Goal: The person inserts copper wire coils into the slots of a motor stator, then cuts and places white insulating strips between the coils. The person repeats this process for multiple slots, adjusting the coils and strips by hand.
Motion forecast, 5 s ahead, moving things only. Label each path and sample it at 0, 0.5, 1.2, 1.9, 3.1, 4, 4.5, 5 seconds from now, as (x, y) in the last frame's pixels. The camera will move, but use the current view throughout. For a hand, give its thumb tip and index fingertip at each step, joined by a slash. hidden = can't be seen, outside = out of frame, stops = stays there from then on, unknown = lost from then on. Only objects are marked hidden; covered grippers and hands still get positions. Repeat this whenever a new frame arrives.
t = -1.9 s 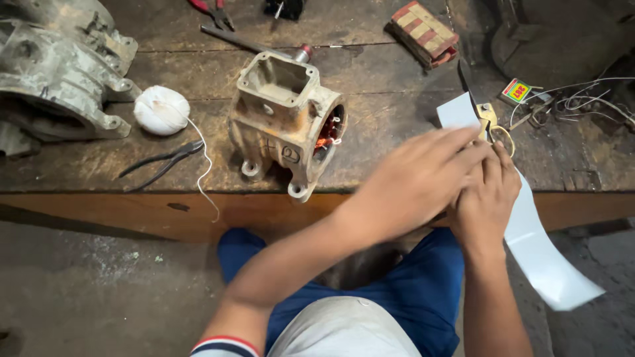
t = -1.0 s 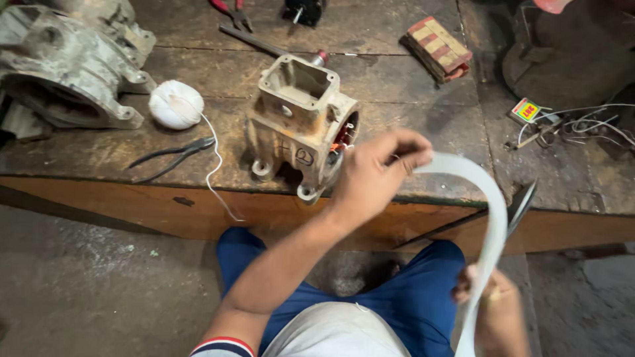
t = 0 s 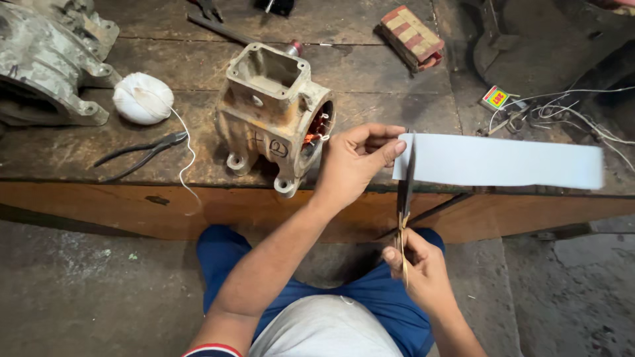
long white insulating strip: (499, 162) (500, 175) (462, 107) stops
gold-handled scissors: (403, 218) (403, 222) (455, 125) stops
small white insulation piece: hidden (404, 178) (379, 199) (359, 227) hidden hidden hidden hidden
left hand: (400, 146)/(402, 131) (414, 148)/(411, 156) (387, 181)/(384, 176) (356, 225)/(349, 218) (252, 123)/(246, 86) (238, 91)/(248, 73) (241, 96)/(252, 86) (251, 116)/(231, 81)
right hand: (385, 248)/(392, 257) (387, 255)/(388, 261) (453, 164)/(455, 151) (364, 235)/(369, 217) (327, 148)/(317, 129) (330, 139)/(323, 128) (332, 144)/(325, 128) (330, 156)/(325, 134)

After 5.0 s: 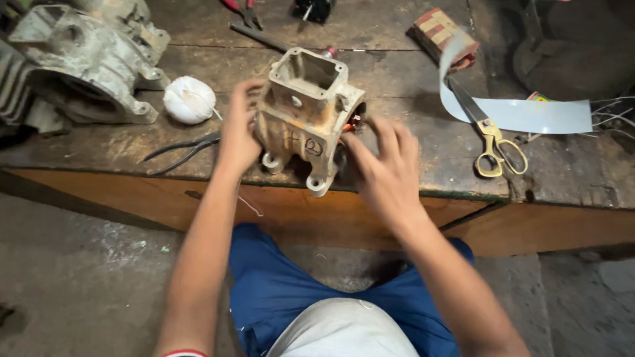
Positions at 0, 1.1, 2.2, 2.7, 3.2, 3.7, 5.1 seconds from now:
motor stator housing with copper coils: (309, 119) (335, 113) (334, 123) (329, 118) (327, 111) (334, 121) (320, 116)
left hand: (280, 118)/(263, 84) (350, 49)/(335, 59) (292, 49)/(315, 41) (313, 86)/(319, 90) (303, 61)/(314, 72) (310, 77)/(311, 80) (305, 80)/(316, 81)
right hand: (356, 158)/(352, 136) (416, 116)/(426, 96) (391, 131)/(390, 109) (372, 160)/(370, 148) (370, 160)/(352, 150) (388, 143)/(384, 127) (357, 136)/(363, 127)

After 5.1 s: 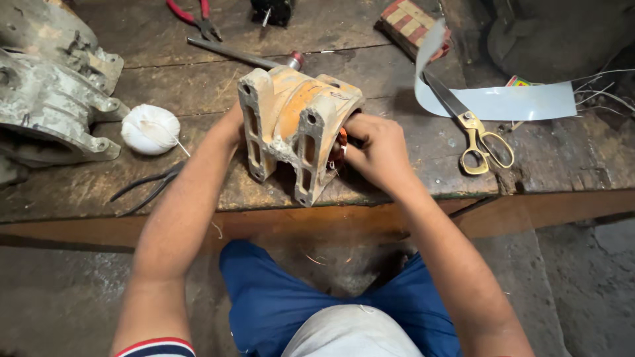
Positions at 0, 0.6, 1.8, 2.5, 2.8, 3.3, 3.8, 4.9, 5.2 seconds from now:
left hand: (280, 88)/(292, 87) (269, 87)/(279, 87) (267, 102)/(274, 101) (270, 104)/(277, 105) (273, 103)/(280, 104) (272, 100)/(280, 101) (272, 99)/(280, 100) (285, 88)/(298, 85) (283, 93)/(294, 94)
right hand: (338, 145)/(344, 135) (351, 137)/(356, 119) (347, 138)/(352, 120) (348, 138)/(355, 119) (350, 138)/(356, 119) (354, 140)/(355, 121) (353, 142)/(354, 122) (359, 137)/(361, 117) (359, 139)/(359, 120)

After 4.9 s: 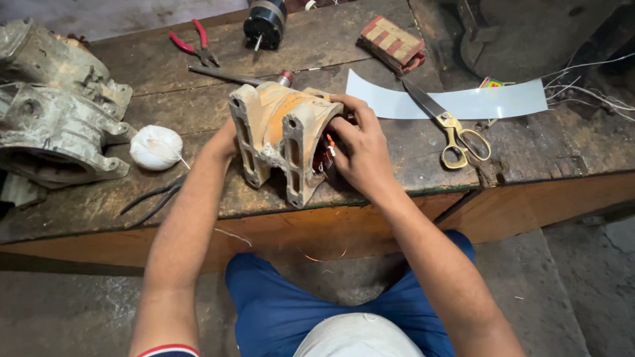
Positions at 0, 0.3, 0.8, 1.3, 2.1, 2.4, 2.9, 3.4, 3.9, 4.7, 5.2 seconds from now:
left hand: (266, 108)/(279, 105) (266, 113)/(278, 113) (260, 116)/(271, 116) (266, 119)/(277, 119) (269, 119)/(279, 124) (274, 141)/(281, 124) (269, 116)/(282, 125) (272, 124)/(279, 118) (267, 105)/(279, 106) (264, 115)/(267, 104) (257, 115)/(261, 107)

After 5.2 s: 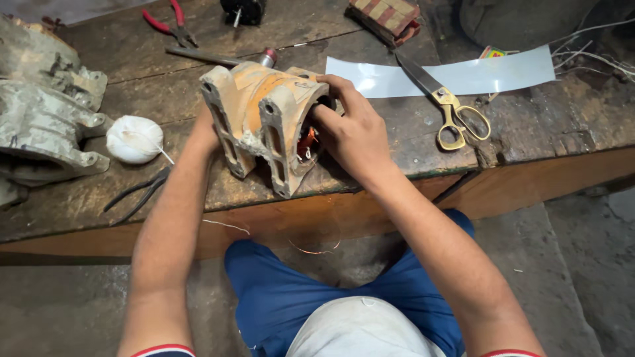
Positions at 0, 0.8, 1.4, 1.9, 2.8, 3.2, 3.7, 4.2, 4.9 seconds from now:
motor stator housing with copper coils: (266, 120) (269, 124) (269, 123) (274, 121) (275, 125) (277, 125) (275, 121) (289, 118) (283, 117)
left hand: (241, 99)/(245, 90) (249, 100)/(257, 89) (247, 105)/(255, 99) (250, 95)/(265, 99) (253, 103)/(268, 105) (257, 111)/(261, 99) (245, 93)/(263, 93) (258, 79)/(272, 74) (242, 77)/(259, 76)
right hand: (317, 123)/(317, 113) (323, 129)/(315, 115) (321, 133)/(310, 113) (320, 133)/(309, 108) (323, 136)/(308, 110) (321, 133)/(315, 117) (326, 125)/(316, 109) (326, 130)/(315, 103) (324, 134)/(312, 123)

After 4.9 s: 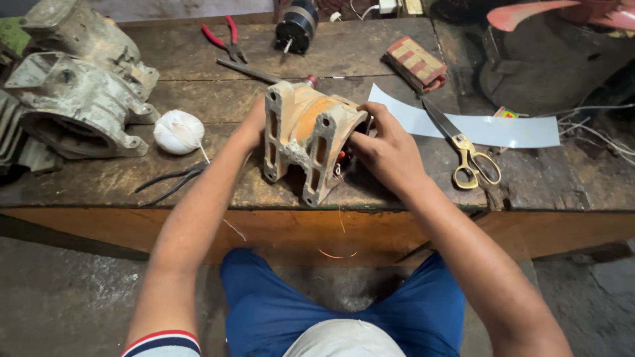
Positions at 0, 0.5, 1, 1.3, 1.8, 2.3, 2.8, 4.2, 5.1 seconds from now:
long white insulating strip: (466, 128) (466, 128) (466, 128) (466, 128) (466, 128) (466, 128) (471, 137) (490, 184) (473, 106)
gold-handled scissors: (460, 143) (460, 143) (460, 143) (460, 143) (460, 143) (460, 143) (476, 163) (411, 244) (473, 163)
left hand: (287, 92)/(301, 94) (300, 90)/(312, 86) (294, 95)/(304, 93) (248, 77)/(244, 65) (348, 158)/(341, 128) (335, 178)/(329, 167) (437, 156)/(406, 125) (401, 191)/(403, 183) (408, 169)/(404, 170)
right hand: (357, 149)/(350, 138) (364, 152)/(353, 140) (359, 151)/(350, 139) (360, 156)/(352, 141) (355, 157)/(351, 138) (391, 168)/(390, 139) (462, 211)/(470, 197) (394, 275)/(399, 282) (473, 193)/(501, 177)

